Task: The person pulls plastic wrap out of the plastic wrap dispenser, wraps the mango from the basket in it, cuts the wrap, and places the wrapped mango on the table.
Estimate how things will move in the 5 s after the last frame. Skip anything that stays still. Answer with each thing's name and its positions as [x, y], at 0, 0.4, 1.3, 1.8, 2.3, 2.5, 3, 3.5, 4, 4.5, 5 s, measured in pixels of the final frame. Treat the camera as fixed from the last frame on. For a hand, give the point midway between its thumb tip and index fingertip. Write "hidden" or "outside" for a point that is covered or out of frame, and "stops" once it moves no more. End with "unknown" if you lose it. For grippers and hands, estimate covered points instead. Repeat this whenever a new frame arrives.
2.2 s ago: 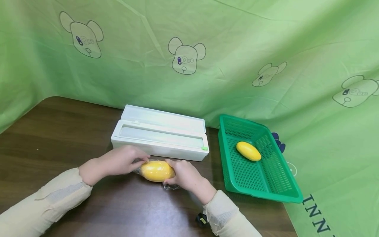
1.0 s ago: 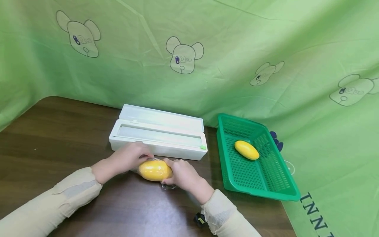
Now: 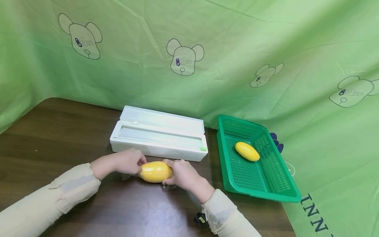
plastic-wrapped yellow mango: [156, 172] [156, 170] [159, 164] [168, 164] [168, 166] [168, 165] [170, 162] [169, 161] [167, 163] [164, 168] [165, 168]
left hand: [147, 170] [149, 178] [150, 169] [158, 168] [157, 169] [156, 167] [159, 164] [165, 160] [165, 154] [169, 161] [170, 161]
right hand: [166, 174] [167, 171] [172, 161] [186, 148] [187, 153] [188, 154] [189, 151] [188, 149] [185, 150] [181, 154] [177, 145]

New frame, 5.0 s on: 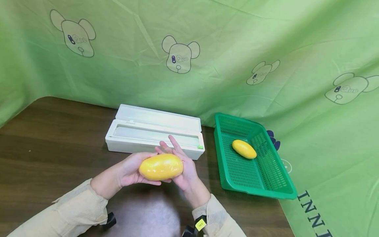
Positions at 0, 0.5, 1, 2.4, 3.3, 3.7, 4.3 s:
plastic-wrapped yellow mango: [161, 167] [162, 166] [160, 165] [163, 165] [165, 172] [167, 176] [167, 169]
left hand: [167, 160] [167, 160] [163, 159] [166, 162] [169, 168] [170, 172] [170, 165]
right hand: [174, 143] [177, 145] [166, 167] [179, 145] [183, 154] [185, 155] [186, 150]

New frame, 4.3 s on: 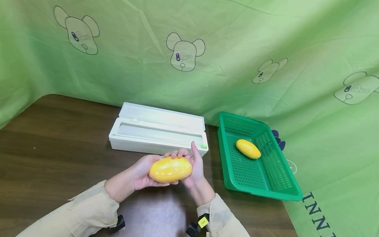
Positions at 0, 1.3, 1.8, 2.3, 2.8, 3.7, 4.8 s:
plastic-wrapped yellow mango: [171, 169] [174, 163] [172, 161] [174, 158] [175, 160] [177, 165] [170, 163]
left hand: [173, 165] [163, 155] [167, 156] [167, 152] [169, 156] [171, 161] [165, 158]
right hand: [189, 150] [191, 151] [194, 146] [193, 143] [190, 148] [192, 149] [180, 147]

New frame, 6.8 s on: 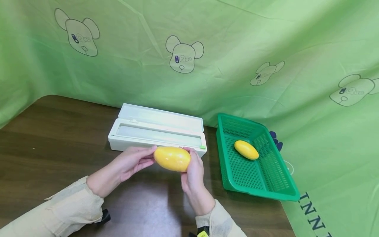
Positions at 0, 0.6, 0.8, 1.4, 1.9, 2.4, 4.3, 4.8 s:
plastic-wrapped yellow mango: [172, 159] [168, 165] [166, 167] [161, 171] [162, 168] [157, 166] hidden hidden
left hand: [160, 152] [159, 159] [161, 160] [161, 164] [153, 165] [149, 168] unknown
right hand: [190, 150] [184, 155] [183, 155] [178, 158] [179, 154] [175, 154] [189, 142] [198, 145]

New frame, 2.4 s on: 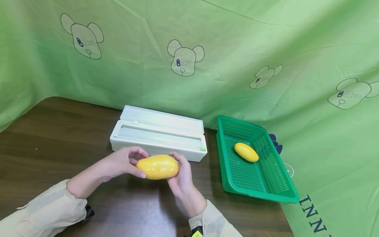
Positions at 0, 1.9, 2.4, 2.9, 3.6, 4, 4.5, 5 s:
plastic-wrapped yellow mango: [158, 167] hidden hidden [86, 149] [92, 149] [91, 146] [92, 146] [94, 147]
right hand: [175, 155] [190, 143] [198, 147] stops

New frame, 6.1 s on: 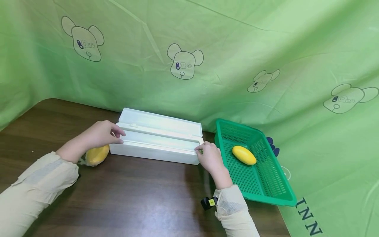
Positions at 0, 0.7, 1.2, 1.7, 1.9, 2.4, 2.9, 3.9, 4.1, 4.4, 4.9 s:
clear plastic wrap sheet: [159, 144] [160, 143] [159, 143] [160, 139] [159, 136] [160, 131] [160, 127] [162, 122] [162, 122] [160, 124] hidden
left hand: [126, 140] [125, 141] [123, 138] [123, 131] [123, 128] [120, 121] [118, 112] [107, 96] [102, 95] [97, 100] unknown
right hand: [200, 152] [200, 150] [200, 151] [202, 145] [203, 142] [206, 137] [211, 130] [226, 119] [230, 118] [234, 122] unknown

